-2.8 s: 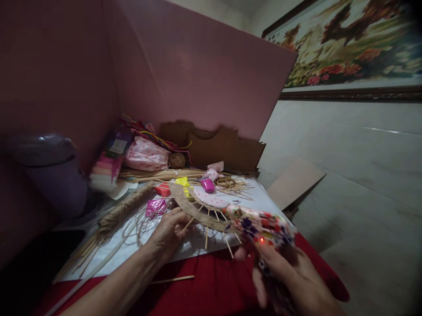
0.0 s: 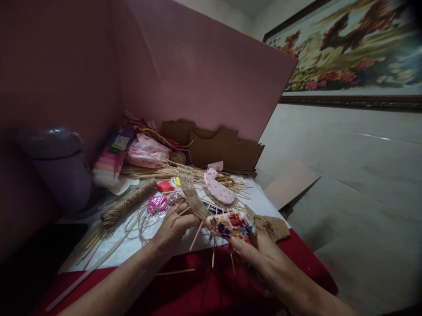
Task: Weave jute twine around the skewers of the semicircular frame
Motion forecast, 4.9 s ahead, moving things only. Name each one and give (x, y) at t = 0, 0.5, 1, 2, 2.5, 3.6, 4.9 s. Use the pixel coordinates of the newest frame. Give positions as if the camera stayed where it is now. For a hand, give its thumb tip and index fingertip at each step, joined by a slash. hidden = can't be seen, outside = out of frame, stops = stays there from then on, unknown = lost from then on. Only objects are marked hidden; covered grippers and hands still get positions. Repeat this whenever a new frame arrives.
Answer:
semicircular skewer frame woven with jute: (211, 204) (211, 203) (212, 204) (204, 195) (198, 196) stops
floral hot glue gun: hidden (235, 226) (239, 224) (277, 237) (281, 242) stops
left hand: (202, 221)/(209, 209) (202, 222)/(211, 208) (199, 221)/(209, 207) (189, 204)/(189, 195) (193, 211)/(195, 203) (195, 214)/(198, 205) (196, 203)/(193, 209)

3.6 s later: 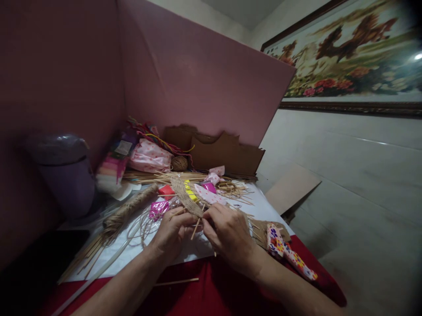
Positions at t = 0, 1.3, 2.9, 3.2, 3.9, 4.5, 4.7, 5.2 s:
semicircular skewer frame woven with jute: (202, 201) (203, 202) (204, 201) (204, 200) (207, 200) (210, 201) stops
left hand: (199, 220)/(202, 211) (200, 209)/(197, 216) (197, 220)/(198, 215) (195, 220)/(193, 217) (196, 219)/(200, 205) (199, 216)/(199, 195) stops
right hand: (205, 220)/(205, 222) (205, 221)/(205, 224) (202, 225)/(199, 227) (205, 228)/(198, 228) (207, 229)/(195, 226) (211, 230)/(197, 224) (212, 232)/(197, 227) (207, 232)/(196, 228)

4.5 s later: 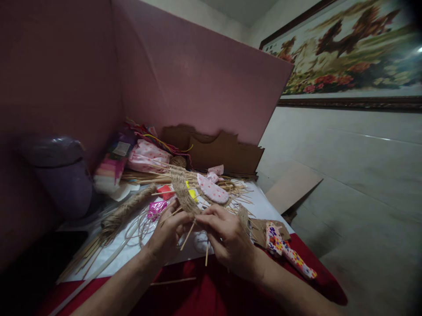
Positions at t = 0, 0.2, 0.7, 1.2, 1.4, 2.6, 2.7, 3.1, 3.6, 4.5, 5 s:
right hand: (208, 230)/(193, 224) (208, 232)/(193, 227) (203, 231)/(191, 228) (211, 231)/(198, 221) (209, 231)/(195, 222) (205, 234)/(193, 226) (210, 231)/(196, 221) (205, 233)/(191, 224) (203, 231)/(191, 220) (205, 227)/(193, 217) (233, 219)/(219, 207)

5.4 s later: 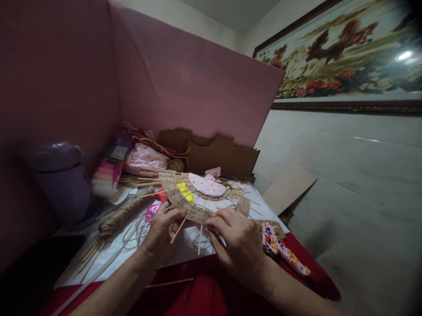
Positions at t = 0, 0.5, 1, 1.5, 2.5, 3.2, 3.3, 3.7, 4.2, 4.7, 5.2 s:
semicircular skewer frame woven with jute: (203, 199) (202, 200) (200, 200) (191, 197) (215, 177) (229, 172) (215, 186) (197, 211) (198, 214) (198, 215) (197, 218)
left hand: (191, 209)/(188, 191) (191, 211)/(187, 192) (191, 209)/(186, 190) (193, 205)/(193, 197) (191, 216)/(190, 210) (175, 207)/(175, 200) (177, 208)/(177, 200) (194, 218)/(195, 217) (202, 203)/(204, 201) (205, 204)/(205, 205) (212, 210)/(212, 208)
right hand: (210, 228)/(207, 229) (209, 229)/(208, 230) (208, 228)/(207, 229) (206, 219)/(205, 222) (232, 189)/(233, 188) (257, 182)/(258, 180) (238, 189)/(237, 184) (212, 206)/(211, 204) (217, 208)/(214, 198) (219, 207)/(214, 204) (221, 210)/(219, 206)

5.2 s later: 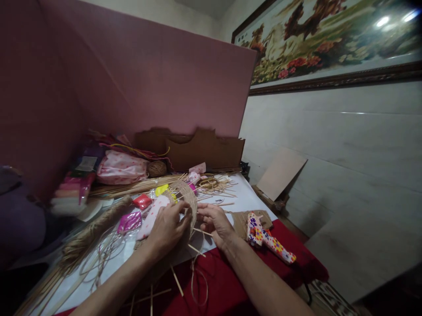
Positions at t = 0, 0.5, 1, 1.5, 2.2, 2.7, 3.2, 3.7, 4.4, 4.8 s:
semicircular skewer frame woven with jute: (173, 224) (174, 226) (174, 227) (173, 227) (171, 232) (171, 232) (169, 230) stops
left hand: (190, 213)/(191, 210) (191, 216)/(197, 216) (191, 217)/(198, 218) (188, 214)/(189, 209) (170, 211)/(177, 202) (175, 215)/(183, 212) (188, 216)/(189, 210) (191, 216)/(188, 214) (185, 216)/(185, 219) (186, 217)/(186, 218)
right hand: (198, 211)/(197, 207) (199, 215)/(198, 209) (199, 214)/(198, 209) (193, 213)/(195, 209) (196, 209)/(195, 208) (196, 211)/(195, 209) (194, 212)/(193, 208) (194, 216)/(190, 209) (189, 217)/(188, 210) (190, 218)/(190, 210)

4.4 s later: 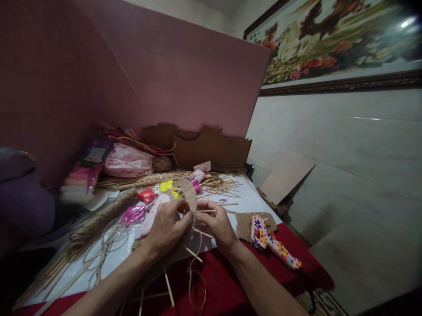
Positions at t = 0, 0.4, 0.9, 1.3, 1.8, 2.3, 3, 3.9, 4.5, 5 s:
semicircular skewer frame woven with jute: (171, 224) (172, 224) (173, 224) (172, 224) (171, 224) (170, 224) (171, 226) (176, 230) (178, 234) (179, 234)
left hand: (190, 212)/(190, 215) (190, 213)/(191, 215) (197, 215)/(193, 219) (196, 217)/(193, 219) (192, 215)/(190, 220) (189, 215)/(189, 220) (192, 218)/(193, 223) (197, 220)/(197, 226) (199, 223)/(200, 229) (204, 224)/(200, 229)
right hand: (194, 213)/(193, 206) (195, 214)/(195, 207) (196, 214)/(196, 208) (198, 216)/(198, 208) (197, 215)/(196, 210) (231, 208)/(230, 203) (274, 254)/(271, 237) (219, 235)/(217, 234) (204, 224)/(204, 227) (204, 225)/(207, 226)

